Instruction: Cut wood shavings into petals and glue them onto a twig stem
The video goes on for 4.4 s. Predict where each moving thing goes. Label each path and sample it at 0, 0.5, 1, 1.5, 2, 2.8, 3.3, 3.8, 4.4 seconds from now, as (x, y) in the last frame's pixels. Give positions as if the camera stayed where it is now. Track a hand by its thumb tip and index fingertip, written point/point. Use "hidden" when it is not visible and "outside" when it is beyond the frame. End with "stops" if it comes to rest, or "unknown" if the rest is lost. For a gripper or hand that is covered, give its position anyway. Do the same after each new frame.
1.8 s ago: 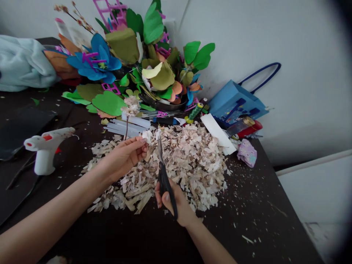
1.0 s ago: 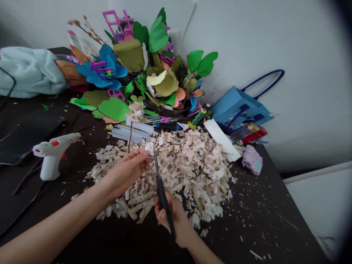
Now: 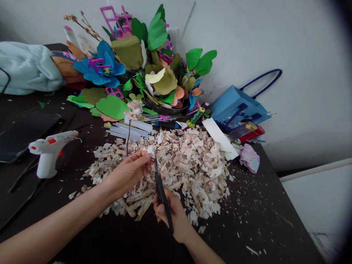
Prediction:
small pale wood shaving petal: (151, 150) (151, 151) (152, 151) (152, 150) (152, 150) (151, 152) (150, 153) (150, 155) (149, 157)
right hand: (156, 207)/(155, 206) (154, 205)/(156, 206) (155, 205)/(156, 207) (155, 204)/(156, 206) (155, 203)/(157, 206) (154, 205)/(158, 207) (162, 208)/(160, 208) (164, 207)/(161, 211) (163, 209)/(163, 212)

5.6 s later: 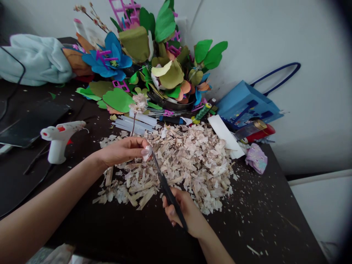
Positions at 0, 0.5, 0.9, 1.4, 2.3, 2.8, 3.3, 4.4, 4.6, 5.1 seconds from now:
black-handled scissors: (165, 186) (166, 186) (166, 185) (165, 186) (176, 180) (180, 175) (177, 177) (170, 181) (169, 182) (168, 183)
small pale wood shaving petal: (147, 153) (147, 155) (147, 156) (147, 155) (153, 163) (158, 168) (156, 161) (154, 151) stops
left hand: (151, 152)/(148, 155) (150, 156)/(148, 158) (150, 157)/(148, 158) (150, 158)/(148, 158) (154, 166)/(150, 165) (160, 172)/(158, 171) (159, 162)/(156, 162) (156, 152)/(151, 153) stops
right hand: (164, 208)/(165, 208) (166, 208)/(166, 209) (164, 207)/(167, 211) (163, 208)/(168, 211) (176, 200)/(169, 197) (180, 193)/(172, 193) (176, 195)/(171, 195) (166, 201)/(167, 200) (166, 200)/(167, 200) (163, 200)/(166, 203)

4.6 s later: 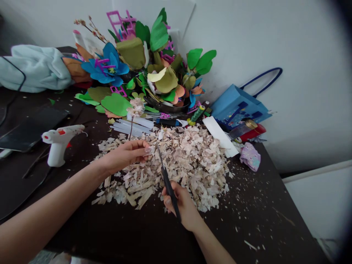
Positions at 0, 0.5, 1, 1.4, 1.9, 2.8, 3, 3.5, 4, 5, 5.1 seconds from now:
black-handled scissors: (167, 180) (165, 181) (165, 180) (166, 180) (169, 179) (175, 152) (171, 151) (181, 152) (181, 153) (167, 184) (167, 185)
small pale wood shaving petal: (151, 150) (151, 151) (151, 150) (150, 150) (150, 154) (157, 174) (156, 175) (160, 162) (158, 157) (153, 149) (153, 149)
left hand: (152, 150)/(149, 153) (152, 151)/(150, 152) (153, 151)/(150, 152) (152, 151)/(149, 152) (154, 154)/(150, 156) (159, 175)/(157, 176) (158, 176)/(157, 175) (160, 164)/(161, 166) (159, 161)/(157, 162) (154, 152)/(152, 152) (154, 152)/(152, 152)
right hand: (163, 196)/(165, 198) (160, 197)/(164, 201) (160, 197)/(164, 201) (161, 196)/(165, 201) (163, 198)/(166, 199) (161, 171)/(167, 169) (158, 172)/(162, 168) (164, 165)/(167, 161) (167, 164)/(168, 168) (163, 198)/(164, 203) (163, 198)/(165, 202)

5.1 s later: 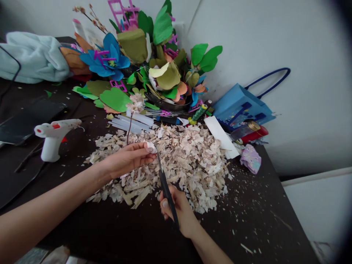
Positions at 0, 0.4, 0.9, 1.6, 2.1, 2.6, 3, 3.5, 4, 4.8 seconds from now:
right hand: (160, 198)/(161, 203) (160, 198)/(161, 204) (161, 197)/(163, 204) (159, 199)/(164, 204) (159, 199)/(163, 205) (159, 201)/(162, 206) (159, 202)/(163, 207) stops

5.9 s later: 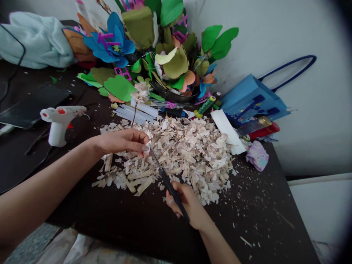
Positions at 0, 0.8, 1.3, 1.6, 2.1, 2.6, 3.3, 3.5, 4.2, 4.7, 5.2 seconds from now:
black-handled scissors: (167, 180) (170, 183) (171, 185) (171, 187) (181, 169) (190, 162) (194, 163) stops
small pale wood shaving petal: (147, 148) (146, 152) (144, 157) (143, 162) (154, 163) (162, 174) (167, 171) (168, 174) (170, 173) (170, 176) (170, 171)
left hand: (149, 153)/(149, 152) (148, 155)/(146, 154) (145, 163)/(145, 163) (145, 168)/(145, 167) (157, 166)/(154, 168) (166, 177)/(167, 173) (172, 173)/(170, 167) (173, 176)/(170, 171) (172, 173)/(167, 174) (171, 179)/(167, 178) (172, 175)/(166, 176)
right hand: (164, 195)/(171, 202) (173, 204)/(173, 204) (177, 204)/(176, 206) (173, 204)/(178, 207) (170, 189)/(174, 186) (170, 179)/(175, 177) (169, 178)/(177, 173) (169, 180)/(178, 173) (173, 178)/(179, 172) (174, 178)/(179, 173) (177, 176)/(180, 173)

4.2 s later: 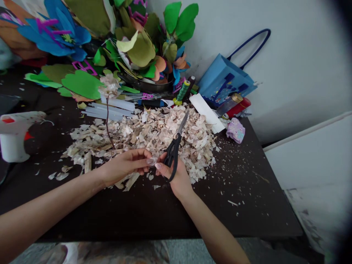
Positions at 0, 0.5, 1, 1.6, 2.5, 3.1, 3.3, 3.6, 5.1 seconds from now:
black-handled scissors: (175, 145) (175, 146) (175, 146) (154, 164) (149, 167) (147, 168) (147, 168) stops
small pale wood shaving petal: (152, 161) (153, 164) (152, 160) (137, 136) (132, 131) stops
left hand: (154, 161)/(150, 163) (155, 167)/(151, 167) (154, 162)/(150, 165) (138, 138)/(135, 140) (134, 134)/(130, 134) stops
right hand: (154, 165)/(162, 159) (157, 165)/(163, 159) (159, 162)/(163, 160) (151, 185)/(152, 184) (148, 187)/(147, 187) (143, 188)/(144, 188) (141, 188)/(144, 189) (143, 187)/(145, 188) (142, 183)/(149, 186)

